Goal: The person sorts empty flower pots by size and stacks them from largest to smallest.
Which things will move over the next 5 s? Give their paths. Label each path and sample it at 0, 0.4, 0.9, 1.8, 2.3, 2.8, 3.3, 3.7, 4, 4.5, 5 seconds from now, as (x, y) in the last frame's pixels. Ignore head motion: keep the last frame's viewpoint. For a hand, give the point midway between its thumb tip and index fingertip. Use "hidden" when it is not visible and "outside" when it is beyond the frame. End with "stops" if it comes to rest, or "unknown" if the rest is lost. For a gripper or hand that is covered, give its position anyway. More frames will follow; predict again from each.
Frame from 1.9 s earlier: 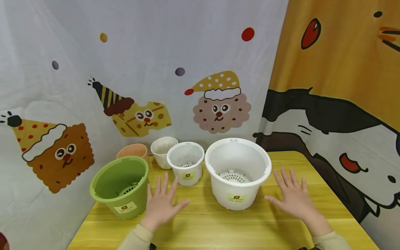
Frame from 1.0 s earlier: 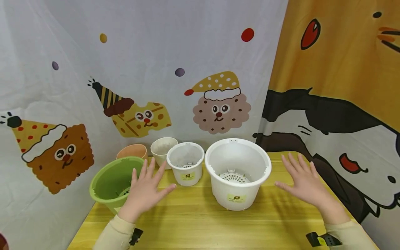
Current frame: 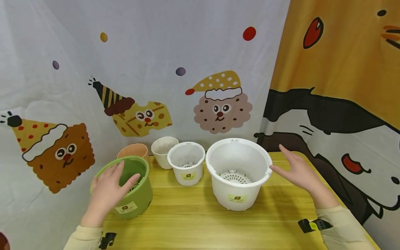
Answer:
left hand: (130, 169) (116, 170) (100, 172) (89, 177) (88, 182) (94, 182) (100, 184) (98, 183) (97, 185) stops
right hand: (278, 157) (275, 156) (272, 156) (270, 157) stops

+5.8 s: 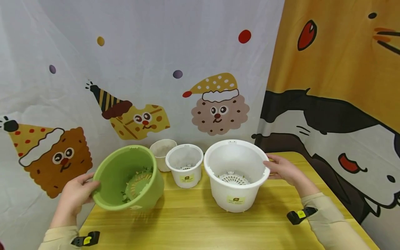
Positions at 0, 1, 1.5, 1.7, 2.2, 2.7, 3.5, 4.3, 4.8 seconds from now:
green plastic flower pot: (128, 179) (133, 163) (143, 152) (147, 148) (158, 140) (177, 135) (206, 132) (226, 140) (233, 148)
left hand: (97, 178) (101, 160) (111, 149) (114, 144) (127, 134) (147, 128) (178, 124) (199, 131) (206, 136)

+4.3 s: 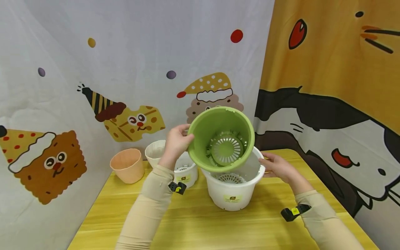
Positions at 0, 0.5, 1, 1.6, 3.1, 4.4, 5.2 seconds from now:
green plastic flower pot: (221, 140) (228, 147) (231, 154) (233, 159) (231, 162) stops
left hand: (194, 131) (201, 136) (206, 141) (210, 146) (209, 148) (208, 146) (199, 145)

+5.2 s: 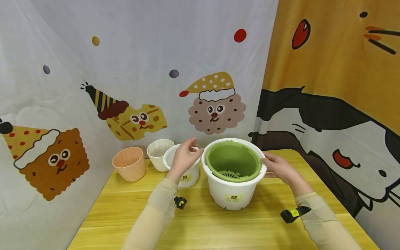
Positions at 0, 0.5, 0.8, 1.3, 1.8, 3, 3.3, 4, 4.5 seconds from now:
left hand: (201, 144) (190, 142) (183, 144) (175, 147) (166, 153) (165, 162) (167, 161) stops

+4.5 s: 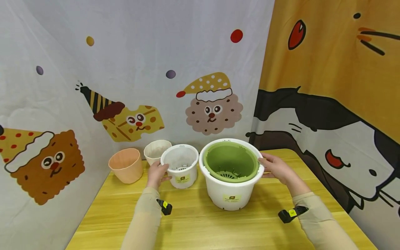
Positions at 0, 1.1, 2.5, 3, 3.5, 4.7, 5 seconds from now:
small white flower pot with yellow label: (181, 166) (179, 167) (174, 153) (173, 146) (174, 141) (178, 131) (183, 128)
left hand: (167, 164) (163, 169) (157, 161) (154, 154) (154, 149) (157, 137) (161, 134)

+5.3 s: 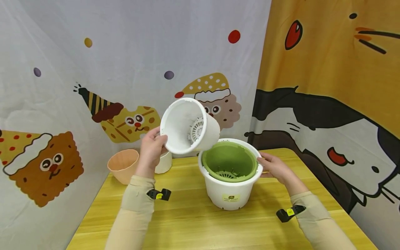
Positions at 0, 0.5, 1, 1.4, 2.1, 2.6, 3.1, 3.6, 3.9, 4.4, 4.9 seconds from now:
small white flower pot with yellow label: (189, 127) (201, 130) (210, 133) (215, 137) (222, 147) (224, 151) (227, 153) (230, 156) (230, 158) (230, 161) (230, 161)
left hand: (167, 131) (179, 132) (188, 134) (194, 136) (202, 142) (204, 144) (207, 146) (210, 145) (211, 146) (207, 144) (207, 143)

